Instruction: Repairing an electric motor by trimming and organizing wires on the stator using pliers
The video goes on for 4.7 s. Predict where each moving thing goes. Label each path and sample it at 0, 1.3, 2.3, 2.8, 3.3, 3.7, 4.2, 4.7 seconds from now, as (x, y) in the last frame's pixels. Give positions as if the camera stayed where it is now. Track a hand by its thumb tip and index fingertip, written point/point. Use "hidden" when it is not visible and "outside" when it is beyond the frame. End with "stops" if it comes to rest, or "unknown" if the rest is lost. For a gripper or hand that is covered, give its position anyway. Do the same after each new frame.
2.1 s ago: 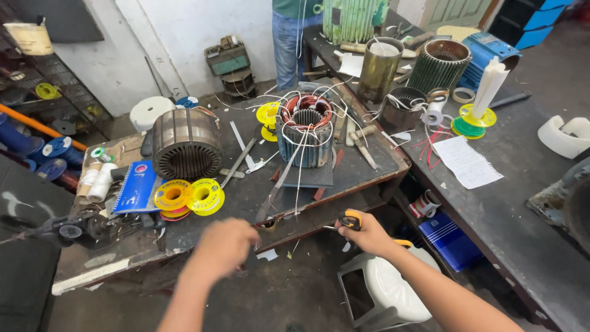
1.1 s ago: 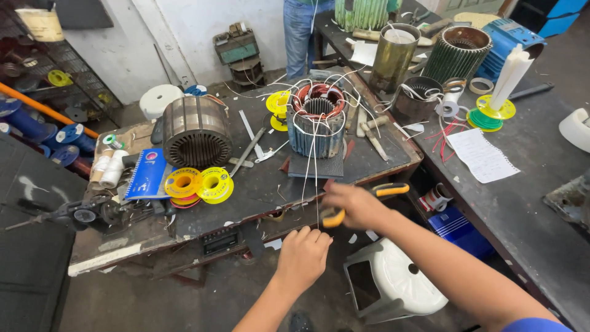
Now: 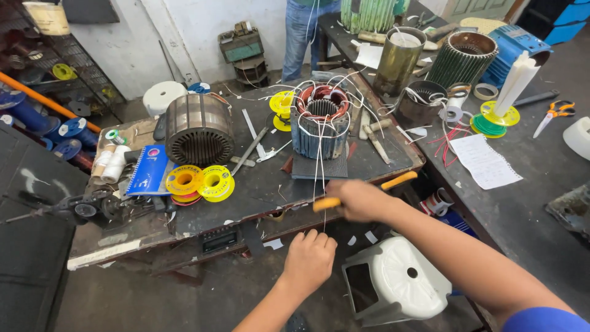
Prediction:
orange-handled scissors: (360, 194) (397, 237) (333, 171) (353, 178) (371, 145) (354, 168) (374, 214) (393, 188)
square metal turntable plate: (320, 163) (320, 163) (320, 163) (320, 163) (319, 160) (315, 157) (323, 152) (323, 152)
left hand: (326, 246)/(325, 254) (306, 215)/(304, 233) (309, 146)/(309, 139) (296, 163)/(294, 146) (307, 167)/(292, 136) (289, 132)/(286, 119) (339, 171)/(346, 166) (349, 194)/(353, 201)
right hand: (341, 208)/(332, 205) (379, 235)/(378, 232) (319, 159)/(324, 143) (340, 165)/(342, 150) (352, 152)/(353, 124) (339, 163)/(336, 146) (359, 224)/(357, 221) (368, 185)/(367, 182)

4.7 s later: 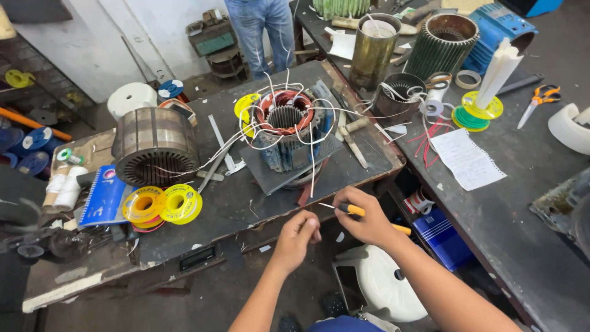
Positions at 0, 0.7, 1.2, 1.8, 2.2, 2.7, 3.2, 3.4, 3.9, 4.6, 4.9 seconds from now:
orange-handled scissors: (361, 214) (352, 221) (343, 245) (334, 220) (338, 251) (337, 217) (335, 217) (335, 240) (338, 223) (340, 244) (337, 246)
white-sleeved lead wire: (313, 180) (313, 190) (304, 197) (298, 198) (298, 196) (303, 196) (301, 199) (299, 198) (300, 199) (298, 200) (296, 202)
left hand: (314, 219)/(320, 227) (316, 254)/(326, 255) (305, 265)/(315, 265) (301, 270)/(311, 272) (303, 275)/(312, 276) (302, 285)/(305, 288) (302, 287)/(301, 293) (307, 286)/(302, 293) (307, 288)/(306, 292) (293, 283)/(299, 284) (295, 285)/(304, 277)
right hand: (334, 211)/(332, 208) (334, 223)/(323, 220) (331, 248)/(313, 246) (316, 224)/(302, 216) (318, 259)/(307, 257) (320, 223)/(316, 222) (321, 221)/(315, 219) (320, 256)/(314, 254) (323, 227)/(313, 224) (315, 249)/(304, 248) (315, 246)/(303, 245)

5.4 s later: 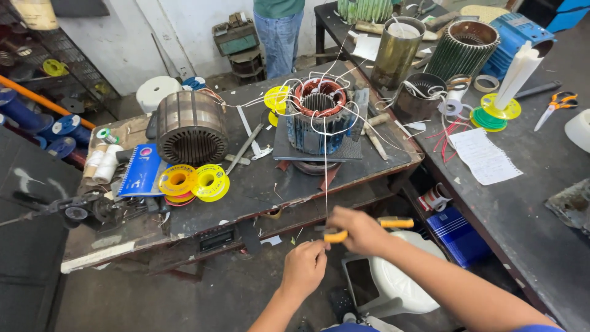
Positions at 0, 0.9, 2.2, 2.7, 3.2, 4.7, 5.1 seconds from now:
orange-handled scissors: (360, 231) (368, 232) (366, 231) (366, 234) (374, 211) (365, 218) (365, 204)
white-sleeved lead wire: (326, 177) (331, 176) (328, 177) (321, 178) (312, 178) (328, 177) (329, 175)
left hand: (321, 253)/(328, 249) (329, 256)/(331, 253) (322, 256)/(322, 258) (311, 253)/(317, 251) (273, 228)/(289, 229) (314, 247)/(326, 250) (314, 245)/(327, 249)
right hand: (345, 233)/(330, 230) (351, 234)/(336, 233) (348, 235)/(334, 231) (345, 237)/(336, 234) (354, 211)/(352, 210) (347, 222)/(337, 215) (352, 210)/(336, 204)

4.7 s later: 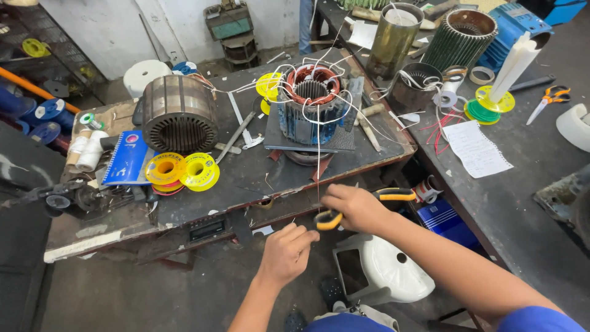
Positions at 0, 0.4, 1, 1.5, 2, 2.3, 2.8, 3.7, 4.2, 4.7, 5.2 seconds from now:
orange-handled scissors: (356, 208) (357, 195) (360, 208) (362, 225) (370, 197) (363, 195) (355, 214) (356, 207) (353, 211) (353, 194) (351, 201)
white-sleeved lead wire: (319, 166) (320, 164) (323, 161) (322, 160) (292, 153) (310, 162) (307, 159) (320, 159) stops
left hand: (303, 238)/(315, 240) (303, 236)/(317, 240) (308, 233)/(319, 237) (308, 237)/(316, 240) (283, 217)/(287, 212) (253, 214)/(289, 212) (297, 222)/(305, 227) (309, 234)/(314, 234) (311, 234)/(307, 247) (306, 237)/(314, 234) (309, 237)/(311, 240)
right hand: (337, 213)/(327, 205) (343, 200)/(327, 194) (345, 214)/(330, 211) (335, 230)/(330, 226) (343, 194)/(341, 191) (351, 199)/(345, 194) (324, 214)/(317, 207) (344, 215)/(325, 205) (341, 219)/(320, 215) (340, 200)/(322, 194) (336, 202)/(321, 193)

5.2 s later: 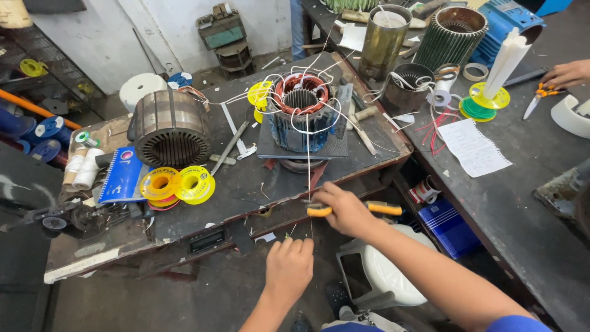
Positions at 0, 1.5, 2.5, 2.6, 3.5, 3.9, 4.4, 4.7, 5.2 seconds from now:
orange-handled scissors: (347, 209) (348, 205) (346, 221) (344, 201) (345, 228) (344, 176) (347, 182) (350, 231) (341, 207)
left hand: (305, 248)/(307, 252) (307, 251)/(304, 253) (305, 250)/(316, 254) (306, 249)/(316, 256) (305, 252)/(316, 255) (323, 246)/(319, 264) (273, 215)/(277, 221) (308, 233)/(309, 252) (303, 233)/(314, 245)
right hand: (332, 211)/(315, 203) (328, 207)/(328, 200) (326, 228)/(321, 224) (318, 202)/(325, 200) (325, 233)/(322, 231) (326, 179)/(305, 172) (323, 184)/(316, 182) (320, 240)/(325, 231) (314, 210)/(322, 204)

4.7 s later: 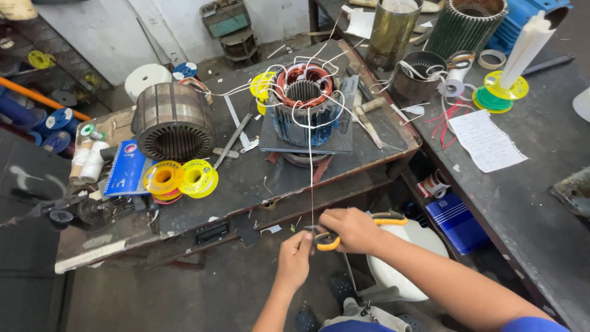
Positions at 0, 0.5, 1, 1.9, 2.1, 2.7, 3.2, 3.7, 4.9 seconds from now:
orange-handled scissors: (352, 231) (343, 206) (347, 217) (346, 218) (350, 240) (349, 204) (326, 180) (352, 232) (353, 217)
left hand: (309, 233)/(310, 252) (304, 233)/(315, 244) (305, 233)/(314, 247) (305, 241)/(307, 258) (306, 242)/(306, 259) (311, 246)/(304, 263) (286, 207)/(291, 220) (302, 236)/(299, 249) (307, 234)/(296, 250)
right hand: (321, 240)/(326, 231) (315, 208)/(324, 203) (326, 224)/(326, 212) (321, 226)/(325, 218) (330, 244)/(326, 238) (319, 202)/(330, 200) (314, 183)/(301, 167) (321, 241)/(326, 228) (325, 230)/(327, 220)

